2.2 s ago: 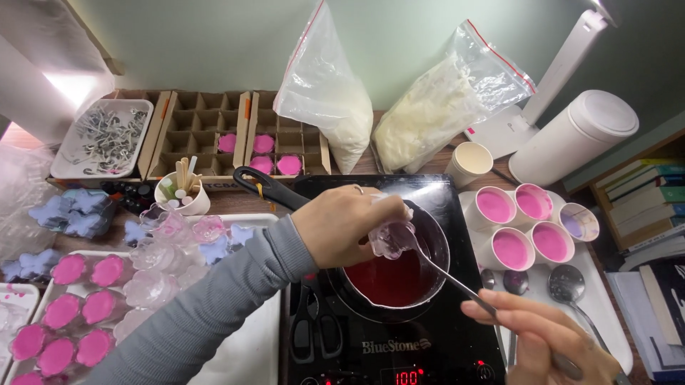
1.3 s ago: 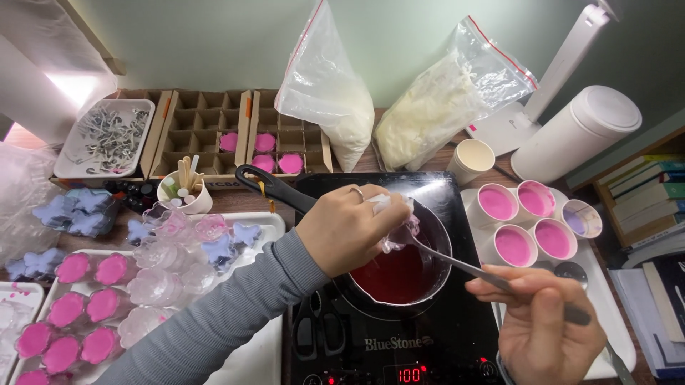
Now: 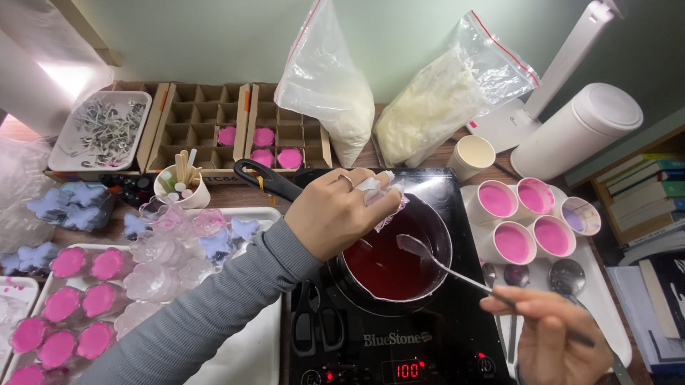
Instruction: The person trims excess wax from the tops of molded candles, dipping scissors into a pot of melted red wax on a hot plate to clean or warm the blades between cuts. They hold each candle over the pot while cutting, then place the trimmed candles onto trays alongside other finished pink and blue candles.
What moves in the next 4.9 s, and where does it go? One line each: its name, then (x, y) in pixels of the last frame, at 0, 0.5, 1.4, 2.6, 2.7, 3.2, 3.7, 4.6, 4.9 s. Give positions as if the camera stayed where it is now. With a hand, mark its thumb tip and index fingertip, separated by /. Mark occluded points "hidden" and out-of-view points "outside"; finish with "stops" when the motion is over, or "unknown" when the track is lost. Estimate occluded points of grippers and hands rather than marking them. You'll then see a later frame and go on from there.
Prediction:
long metal spoon: (479, 287) (476, 284) (474, 270) (451, 294) (448, 293) (448, 291) (455, 291) (518, 271) (498, 268)
clear flower-shaped candle cup: (390, 209) (398, 217) (396, 226) (381, 234) (383, 236) (381, 235) (382, 235) (355, 201) (370, 221)
left hand: (379, 204)/(390, 193) (398, 219)/(405, 212) (381, 229)/(398, 199) (361, 249)/(387, 209) (364, 249)/(391, 214) (370, 248)/(391, 211) (370, 252)/(392, 215) (334, 177)/(377, 186) (347, 197)/(382, 215)
right hand: (555, 317)/(525, 308) (547, 310)/(515, 296) (543, 295)/(511, 284) (513, 348)/(510, 351) (495, 341)/(499, 346) (504, 352)/(505, 347) (526, 337)/(526, 340) (639, 313)/(599, 298) (607, 310)/(565, 301)

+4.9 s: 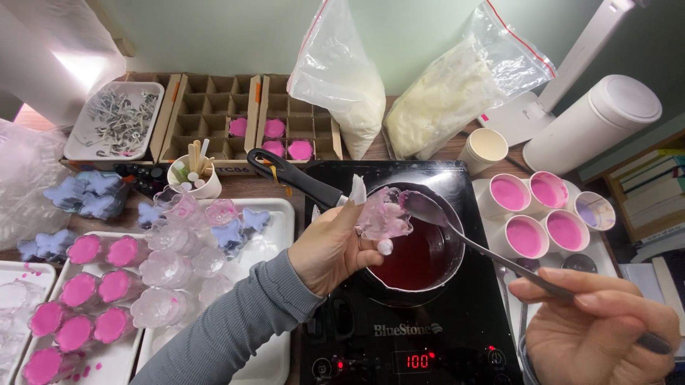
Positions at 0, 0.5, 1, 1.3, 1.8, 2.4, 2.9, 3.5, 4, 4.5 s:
long metal spoon: (514, 267) (473, 267) (356, 260) (278, 235) (238, 231) (248, 231) (263, 228) (285, 224) (251, 222) (254, 210)
clear flower-shaped candle cup: (382, 217) (359, 226) (239, 258) (126, 238) (139, 228) (153, 228) stops
left hand: (359, 193)/(394, 211) (334, 211)/(371, 224) (251, 297)/(250, 231) (149, 259)/(122, 218) (160, 241)/(132, 215) (175, 244)/(142, 213) (142, 216)/(105, 184) (203, 211)/(208, 204) (227, 194)/(227, 193) (231, 204)/(233, 209)
right hand: (629, 313)/(584, 302) (588, 308)/(548, 282) (451, 250)/(416, 247) (347, 225)/(329, 231) (285, 219)/(270, 217) (294, 220)/(281, 219) (313, 219)/(296, 220) (334, 223)/(324, 229) (275, 225)/(266, 226) (284, 207)/(280, 211)

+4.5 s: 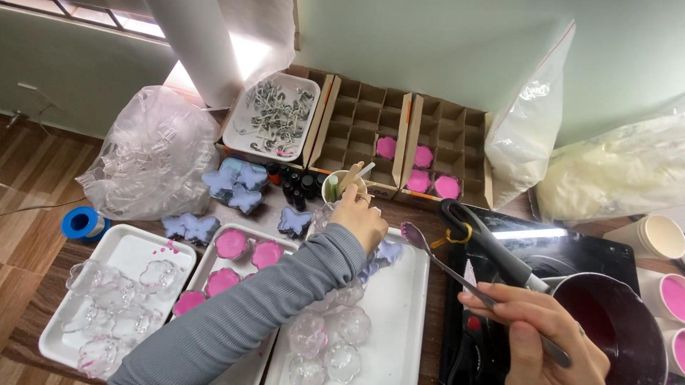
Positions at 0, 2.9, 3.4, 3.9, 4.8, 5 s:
long metal spoon: (469, 287) outside outside outside outside outside
left hand: (371, 232)/(367, 235) outside outside outside outside/(667, 384) outside
right hand: (526, 305)/(505, 299) outside outside outside outside outside

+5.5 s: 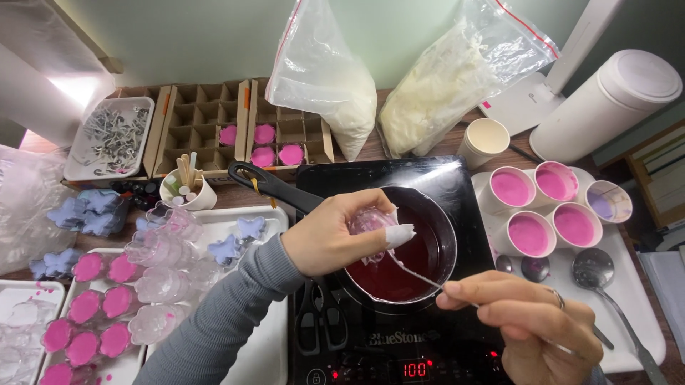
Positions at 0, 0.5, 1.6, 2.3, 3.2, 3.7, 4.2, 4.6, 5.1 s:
long metal spoon: (433, 283) (437, 278) (459, 296) (490, 294) (435, 293) (437, 303) (422, 321) (418, 309) (412, 294)
clear flower-shaped cup with pink wax residue: (374, 231) (380, 221) (357, 225) (363, 229) (381, 243) (384, 257) (381, 263) (381, 257) (381, 236)
left hand: (402, 236)/(393, 227) (409, 238)/(392, 224) (376, 229)/(374, 211) (377, 266)/(384, 214) (395, 269)/(387, 223) (379, 282)/(390, 229) (372, 292)/(397, 240) (382, 271)/(404, 244) (380, 239)/(403, 227)
right hand: (518, 322)/(488, 308) (512, 314)/(488, 295) (510, 326)/(497, 321) (579, 342)/(551, 323) (476, 359)/(493, 350) (492, 372)/(498, 355) (462, 372)/(477, 376) (452, 360)/(464, 364) (428, 346)/(436, 337)

